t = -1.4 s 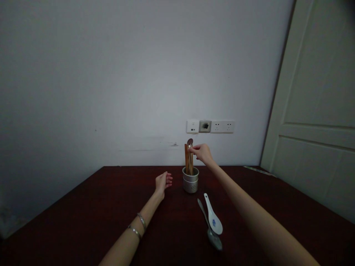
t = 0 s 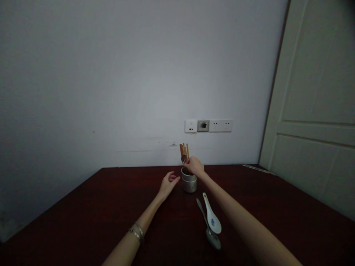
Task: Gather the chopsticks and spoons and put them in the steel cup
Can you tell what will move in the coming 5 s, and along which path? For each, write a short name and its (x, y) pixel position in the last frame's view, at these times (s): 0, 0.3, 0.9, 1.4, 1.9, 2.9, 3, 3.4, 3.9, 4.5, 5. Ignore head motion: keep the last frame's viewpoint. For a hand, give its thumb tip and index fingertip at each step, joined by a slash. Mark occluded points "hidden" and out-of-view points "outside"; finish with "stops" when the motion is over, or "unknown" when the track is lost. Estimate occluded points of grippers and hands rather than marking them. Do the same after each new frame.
left hand: (179, 178)/(175, 173) (194, 182)/(181, 168) (192, 182)/(186, 172) (192, 182)/(187, 173) (191, 182)/(186, 171) (187, 180)/(179, 165) (189, 182)/(182, 166) (182, 178)/(174, 165) (190, 177)/(189, 179) (199, 210)/(204, 210) (201, 214)/(206, 213)
right hand: (184, 165)/(186, 166) (183, 165)/(186, 166) (183, 164)/(184, 165) (182, 166)/(185, 166) (202, 168)/(202, 171) (203, 176)/(202, 175) (202, 177)/(201, 175) (203, 181)/(202, 179) (205, 188)/(203, 187) stops

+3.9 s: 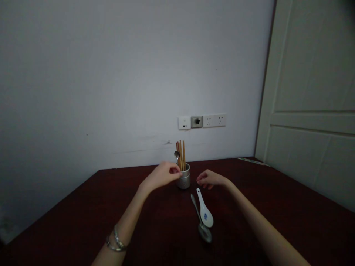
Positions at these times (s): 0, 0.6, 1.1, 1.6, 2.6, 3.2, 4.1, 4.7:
large steel spoon: (200, 219) (200, 219) (201, 220) (199, 209) (196, 186) (184, 163) (187, 167) (184, 153)
left hand: (180, 174)/(180, 176) (192, 206)/(197, 205) (194, 210)/(199, 208) unknown
right hand: (199, 184)/(197, 183) (200, 184)/(199, 183) (201, 184)/(200, 183) (201, 184)/(200, 183) (198, 180)/(196, 180) (191, 168)/(189, 168) (185, 165)/(187, 166) (182, 150)/(183, 151)

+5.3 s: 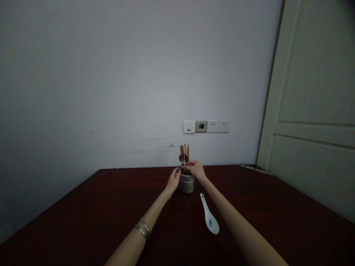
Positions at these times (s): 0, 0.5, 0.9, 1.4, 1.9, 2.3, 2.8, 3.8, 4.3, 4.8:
white ceramic spoon: (209, 217) (209, 217) (209, 217) (209, 217) (209, 217) (209, 217) (209, 217) (208, 213) (201, 182) (197, 173)
left hand: (180, 171)/(181, 167) (181, 171)/(183, 167) (181, 171)/(183, 166) (180, 171)/(182, 166) (180, 170)/(181, 167) (180, 170)/(181, 167) (175, 169)/(177, 168) (171, 168)/(174, 168) (181, 170)/(181, 179) (193, 180)/(193, 189)
right hand: (183, 166)/(185, 167) (183, 172)/(186, 171) (184, 172)/(187, 171) (185, 169)/(190, 170) (197, 172)/(199, 175) (198, 176)/(199, 179) (199, 191)/(197, 190) (202, 190)/(200, 190) (204, 164)/(204, 165) (205, 160)/(206, 160)

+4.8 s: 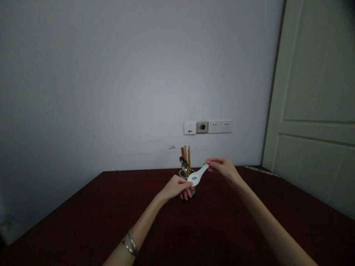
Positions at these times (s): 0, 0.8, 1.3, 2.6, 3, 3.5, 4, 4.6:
white ceramic spoon: (197, 176) (185, 179) (188, 170) (192, 179) (191, 165) (192, 166) (191, 174) (191, 174)
left hand: (193, 183)/(194, 192) (181, 165)/(180, 172) (189, 173)/(189, 175) (196, 183)/(192, 188) (181, 169)/(184, 175) (169, 177)/(172, 183) (168, 178)/(172, 185) (168, 180)/(173, 186)
right hand: (206, 162)/(207, 162) (190, 196)/(188, 194) (187, 187)/(187, 186) (193, 164)/(192, 166) (194, 152)/(194, 154) (191, 157)/(192, 158) (191, 169)/(191, 170) (192, 170)/(193, 171)

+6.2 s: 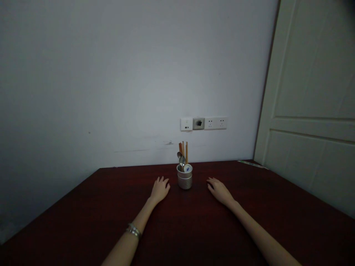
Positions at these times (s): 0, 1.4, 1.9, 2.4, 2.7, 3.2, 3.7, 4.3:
small long-handled steel spoon: (180, 162) (180, 162) (180, 162) (180, 162) (180, 162) (180, 162) (180, 161) (148, 160)
large steel spoon: (182, 165) (182, 165) (182, 165) (182, 165) (182, 165) (182, 165) (182, 165) (150, 163)
white ceramic spoon: (188, 168) (188, 168) (188, 168) (188, 168) (188, 168) (188, 168) (187, 169) (155, 166)
steel cup: (185, 178) (185, 178) (185, 178) (185, 178) (185, 178) (187, 178) (186, 178) (152, 178)
bunch of wooden chopsticks: (184, 154) (184, 154) (184, 154) (184, 154) (184, 154) (184, 154) (183, 153) (152, 151)
left hand: (169, 184)/(168, 179) (169, 184)/(168, 179) (169, 184)/(169, 179) (169, 184)/(169, 178) (180, 182)/(172, 168) (191, 174)/(182, 165) (190, 173)/(182, 166) (156, 172)/(150, 166)

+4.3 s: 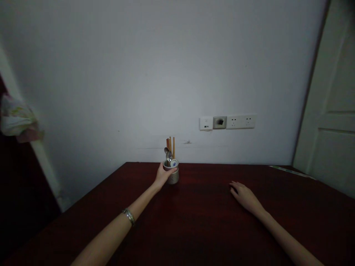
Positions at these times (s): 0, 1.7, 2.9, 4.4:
small long-handled steel spoon: (168, 157) (119, 173) stops
large steel spoon: (169, 160) (122, 176) stops
white ceramic spoon: (174, 163) (128, 178) stops
steel cup: (172, 174) (125, 190) stops
bunch of wooden chopsticks: (171, 149) (122, 163) stops
left hand: (176, 168)/(170, 162) (128, 185)/(119, 178) (105, 168)/(111, 168) (119, 159)/(119, 162)
right hand: (231, 189)/(229, 184) (231, 188)/(229, 185) (132, 169)/(131, 167) (121, 186)/(123, 176)

